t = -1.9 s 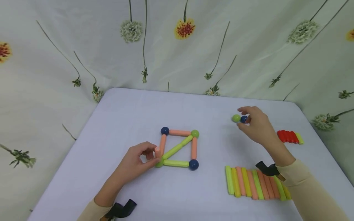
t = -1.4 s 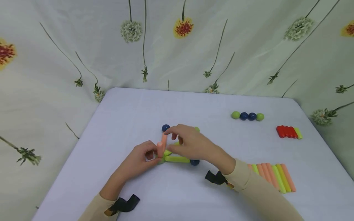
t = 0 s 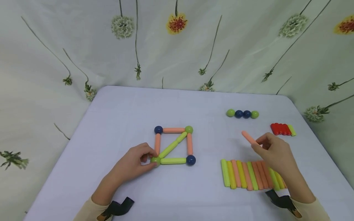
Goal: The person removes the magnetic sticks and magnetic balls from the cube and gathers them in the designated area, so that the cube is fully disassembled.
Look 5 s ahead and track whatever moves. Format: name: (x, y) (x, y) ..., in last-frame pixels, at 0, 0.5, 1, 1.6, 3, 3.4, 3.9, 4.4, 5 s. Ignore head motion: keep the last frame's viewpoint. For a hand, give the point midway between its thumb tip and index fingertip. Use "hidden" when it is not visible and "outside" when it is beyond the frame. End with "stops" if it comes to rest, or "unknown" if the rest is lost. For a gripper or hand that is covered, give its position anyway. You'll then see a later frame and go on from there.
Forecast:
long pink magnetic stick: (251, 140) (285, 164) (287, 173) stops
blue magnetic ball: (191, 160) (191, 160) (191, 160) (191, 160) (221, 154) (240, 137) (261, 119) (264, 115) (262, 114)
long lime green magnetic stick: (168, 149) (168, 149) (168, 149) (168, 149) (175, 144) (172, 147) stops
left hand: (150, 161) (151, 161) (151, 162) (170, 164) (169, 162) (167, 164) stops
right hand: (246, 144) (276, 164) (277, 170) (197, 161) (210, 154) (229, 137) (251, 118) (256, 115) (256, 114)

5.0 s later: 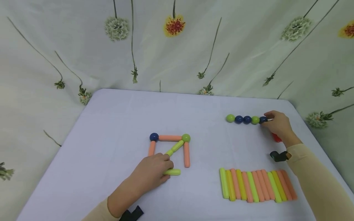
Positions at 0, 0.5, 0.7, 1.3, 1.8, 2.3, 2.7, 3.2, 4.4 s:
long lime green magnetic stick: (171, 172) (170, 172) (168, 172) (168, 172) (163, 176) (173, 187) (206, 173) (266, 161) (279, 183)
row of pink, yellow and green magnetic sticks: (254, 185) (254, 185) (254, 185) (254, 185) (254, 185) (254, 185) (254, 185) (254, 185) (240, 186)
left hand: (163, 174) (161, 173) (156, 172) (151, 174) (150, 176) (149, 176) stops
right hand: (256, 119) (258, 119) (254, 120) (187, 163) (159, 176) (167, 188) (198, 176) (257, 163) (268, 176)

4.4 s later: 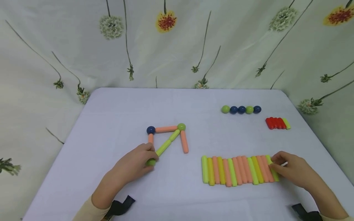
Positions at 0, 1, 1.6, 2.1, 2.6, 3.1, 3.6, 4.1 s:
long pink magnetic stick: (184, 142) (184, 142) (184, 143) (201, 133) (256, 144) (277, 163) stops
green magnetic ball: (151, 162) (150, 163) (149, 163) (149, 164) (149, 162) (150, 162) (154, 163) (171, 170)
long pink magnetic stick: (151, 139) hidden hidden hidden (150, 150) (151, 145) (148, 147) (155, 161)
long lime green magnetic stick: (163, 148) (159, 153) (157, 156) (156, 157) (162, 150) (163, 149) (160, 147) (167, 153)
short lime green magnetic stick: (175, 135) (174, 135) (173, 134) (175, 136) (176, 136) (176, 136) (168, 131) (162, 136)
long pink magnetic stick: (166, 129) (173, 128) (171, 127) (173, 128) (169, 130) (168, 130) (157, 128) (150, 140)
blue magnetic ball: (151, 130) (149, 129) (148, 129) (150, 129) (154, 129) (152, 129) (142, 131) (140, 150)
green magnetic ball: (181, 127) (180, 127) (179, 126) (181, 129) (183, 129) (183, 129) (171, 122) (159, 127)
left hand: (149, 165) (164, 141) (164, 140) (165, 141) (154, 129) (150, 129) (140, 133) (137, 151)
right hand: (262, 162) (181, 137) (174, 138) (189, 128) (242, 137) (263, 155) (256, 148) (205, 160)

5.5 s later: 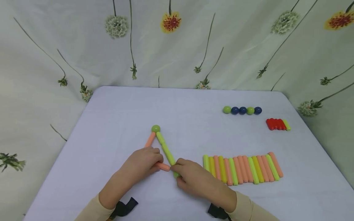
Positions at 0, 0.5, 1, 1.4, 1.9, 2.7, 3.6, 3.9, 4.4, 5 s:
green magnetic ball: (177, 174) (191, 169) (237, 136) (262, 117) (268, 110) stops
blue magnetic ball: hidden hidden hidden hidden hidden hidden hidden hidden (144, 163) (154, 169)
green magnetic ball: (156, 129) (156, 129) (156, 129) (156, 129) (156, 129) (156, 129) (156, 129) (156, 129) (156, 132) (154, 136)
left hand: (154, 167) (154, 166) (154, 166) (154, 167) (154, 168) (153, 168) (152, 166) (154, 168) (145, 165) (154, 171)
right hand: (168, 174) (182, 168) (226, 135) (252, 116) (260, 110) (258, 111) (262, 111) (263, 107) (240, 110) (166, 171)

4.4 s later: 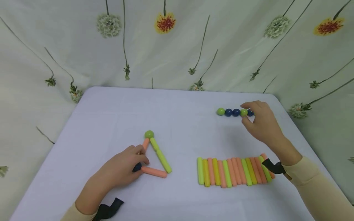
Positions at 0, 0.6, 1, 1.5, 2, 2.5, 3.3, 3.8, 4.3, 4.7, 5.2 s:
long pink magnetic stick: (154, 172) (159, 172) (154, 173) (173, 183) (233, 156) (277, 161) (275, 163) stops
long lime green magnetic stick: (164, 161) (168, 156) (168, 156) (174, 157) (174, 157) (174, 157) (174, 157) (172, 157) (169, 155) (178, 165) (231, 144)
short lime green magnetic stick: (154, 144) (156, 146) (155, 146) (158, 146) (158, 146) (158, 146) (158, 146) (165, 148) (164, 150) stops
long pink magnetic stick: (145, 145) (147, 147) (147, 147) (144, 147) (146, 147) (150, 147) (153, 153) (153, 160) stops
blue magnetic ball: (137, 167) (147, 172) (147, 172) (147, 171) (148, 171) (150, 172) (153, 175) (152, 173) stops
green magnetic ball: (149, 134) (148, 139) (147, 140) (143, 140) (150, 140) (150, 140) (150, 140) hidden hidden hidden hidden
left hand: (139, 169) (148, 174) (146, 175) (145, 174) (146, 174) (148, 174) (150, 167) (156, 146) (156, 148) (155, 146) (152, 143)
right hand: (234, 112) (160, 175) (153, 176) (166, 181) (222, 153) (266, 155) (231, 147) (168, 159) (164, 159) (173, 164) (224, 145)

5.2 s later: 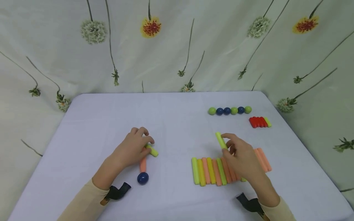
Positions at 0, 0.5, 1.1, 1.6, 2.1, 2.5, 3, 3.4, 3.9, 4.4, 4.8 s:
long lime green magnetic stick: (222, 142) (266, 149) (264, 151) (268, 158) stops
short lime green magnetic stick: (153, 151) (152, 150) (152, 152) (154, 154) (153, 154) (150, 152) (158, 154) (197, 129) (253, 120) (273, 118) (271, 121)
blue magnetic ball: (143, 178) (142, 178) (141, 179) (146, 184) stops
left hand: (145, 147) (144, 148) (142, 147) (144, 147) (143, 147) (143, 147) (142, 147) (143, 147) (143, 147) (140, 148) (140, 162)
right hand: (216, 144) (259, 150) (256, 151) (205, 138) (157, 150) (146, 152) (153, 153) (190, 130) (246, 118) (267, 117) (266, 119)

